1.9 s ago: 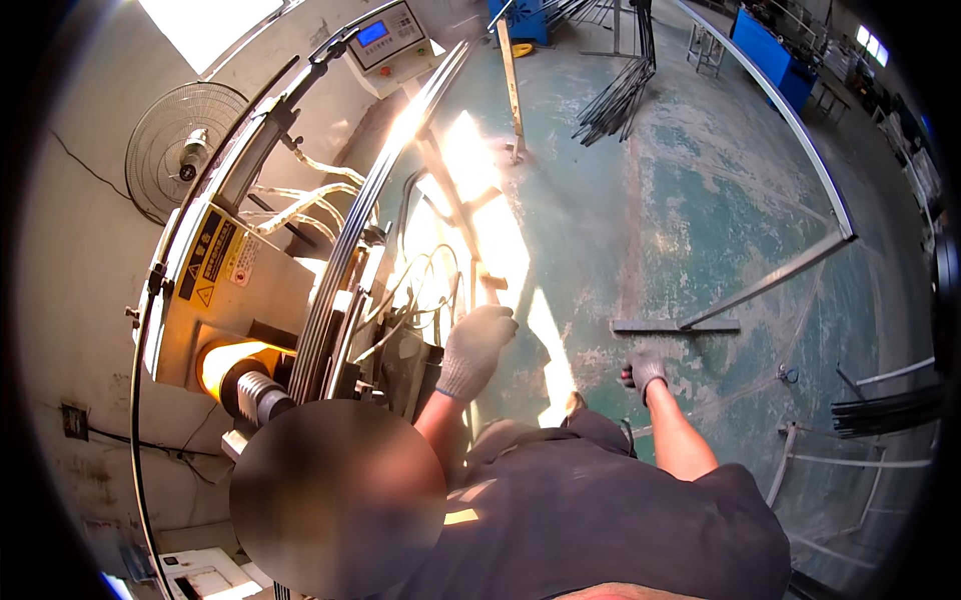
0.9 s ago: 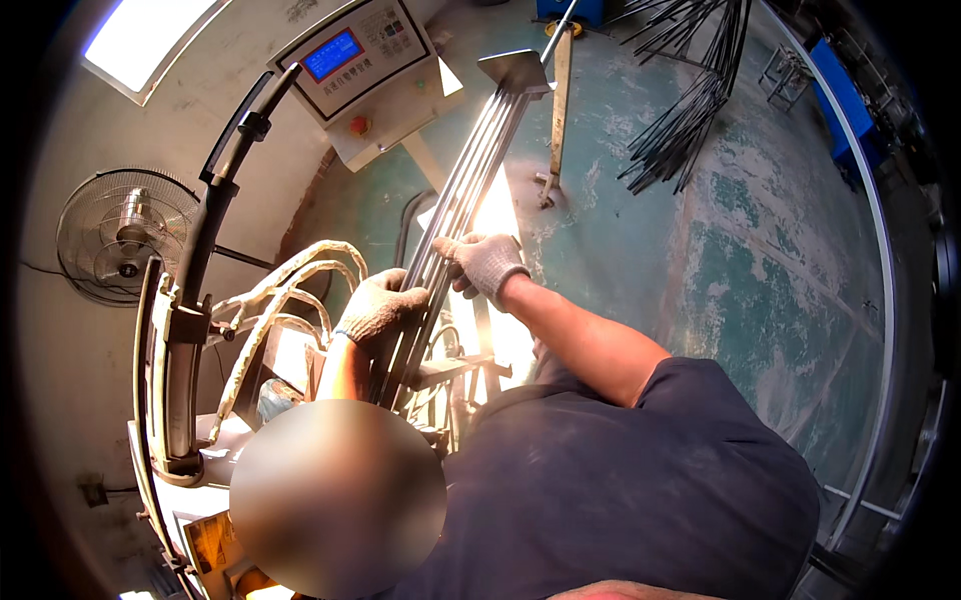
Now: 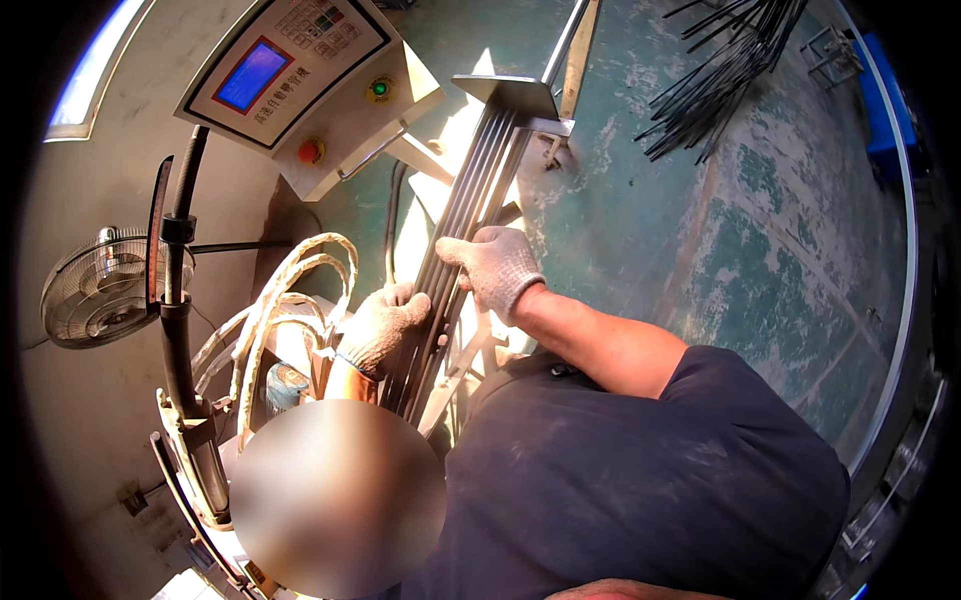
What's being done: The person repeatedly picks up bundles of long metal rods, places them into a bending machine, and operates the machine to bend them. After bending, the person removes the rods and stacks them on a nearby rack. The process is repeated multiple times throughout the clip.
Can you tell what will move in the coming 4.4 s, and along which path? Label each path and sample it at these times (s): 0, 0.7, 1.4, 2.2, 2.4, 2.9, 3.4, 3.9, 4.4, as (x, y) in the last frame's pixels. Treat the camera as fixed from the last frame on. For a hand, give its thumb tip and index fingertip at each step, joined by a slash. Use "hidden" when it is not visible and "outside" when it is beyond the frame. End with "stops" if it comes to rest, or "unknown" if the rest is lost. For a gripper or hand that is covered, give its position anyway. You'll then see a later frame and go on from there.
bundle of long dark metal rods: (429, 307) (433, 309) (342, 559) stops
left hand: (431, 300)/(439, 302) (436, 238)/(444, 241) (451, 539)/(450, 530) (473, 590)/(475, 586) outside/(450, 596) outside outside outside outside
right hand: (442, 248)/(463, 267) (456, 225)/(469, 247) (498, 382)/(509, 381) (457, 492)/(464, 489) (431, 535)/(435, 529) (457, 520)/(464, 522) (425, 549)/(432, 547) (402, 558)/(406, 555) (465, 571)/(471, 570)

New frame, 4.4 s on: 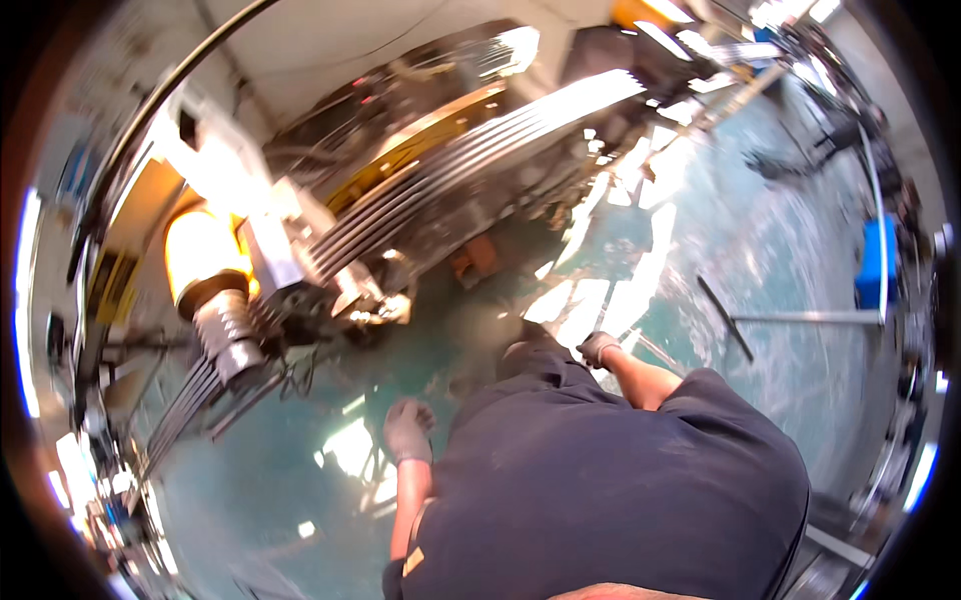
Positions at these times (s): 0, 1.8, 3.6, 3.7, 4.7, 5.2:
bundle of long dark metal rods: (458, 162) (442, 186) (485, 158) (486, 160) (470, 174) (514, 149)
right hand: (580, 353)/(587, 356) (509, 89)/(511, 100) (508, 103)/(499, 101) (508, 104)/(501, 103) (506, 117)/(504, 127) (498, 124)/(491, 125)

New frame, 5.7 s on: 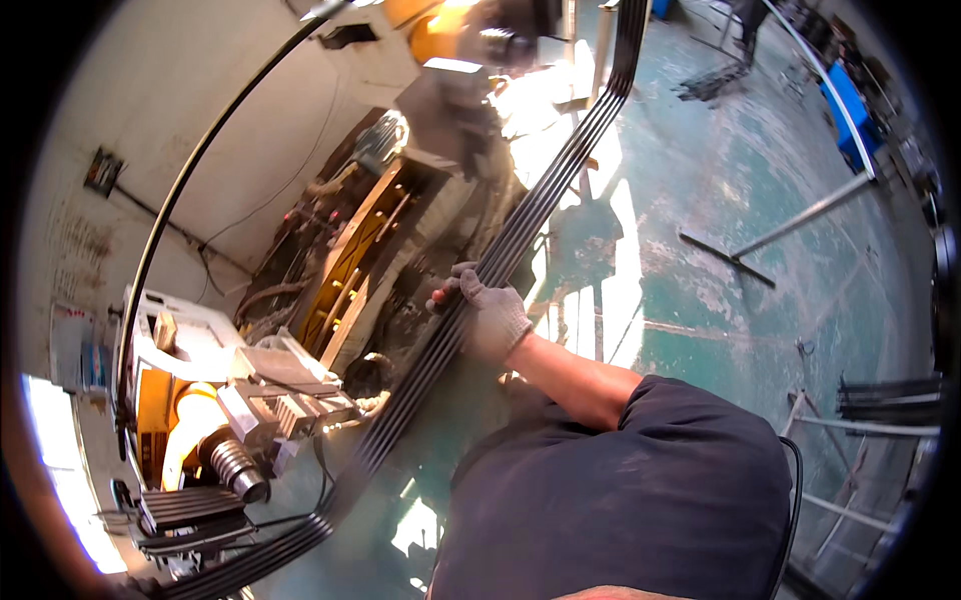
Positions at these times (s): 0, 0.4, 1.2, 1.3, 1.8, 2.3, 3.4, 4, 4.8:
bundle of long dark metal rods: (458, 322) (724, 464) (916, 357) (924, 338) (931, 291) (930, 268) (899, 179) (852, 94) (765, 16)
left hand: (127, 571)/(126, 564) (218, 564)/(233, 561) (740, 275)/(746, 296) (781, 242)/(785, 262) (877, 202)/(876, 210) (884, 188)/(884, 191) (837, 143)/(837, 142) (789, 98)/(790, 98) (770, 54)/(767, 54)
right hand: (469, 268)/(459, 271) (688, 336)/(677, 335) (906, 320)/(898, 326) (914, 314)/(907, 319) (934, 318)/(928, 319) (934, 305)/(930, 306) (918, 194)/(915, 197) (853, 82)/(853, 87) (758, 26)/(758, 29)

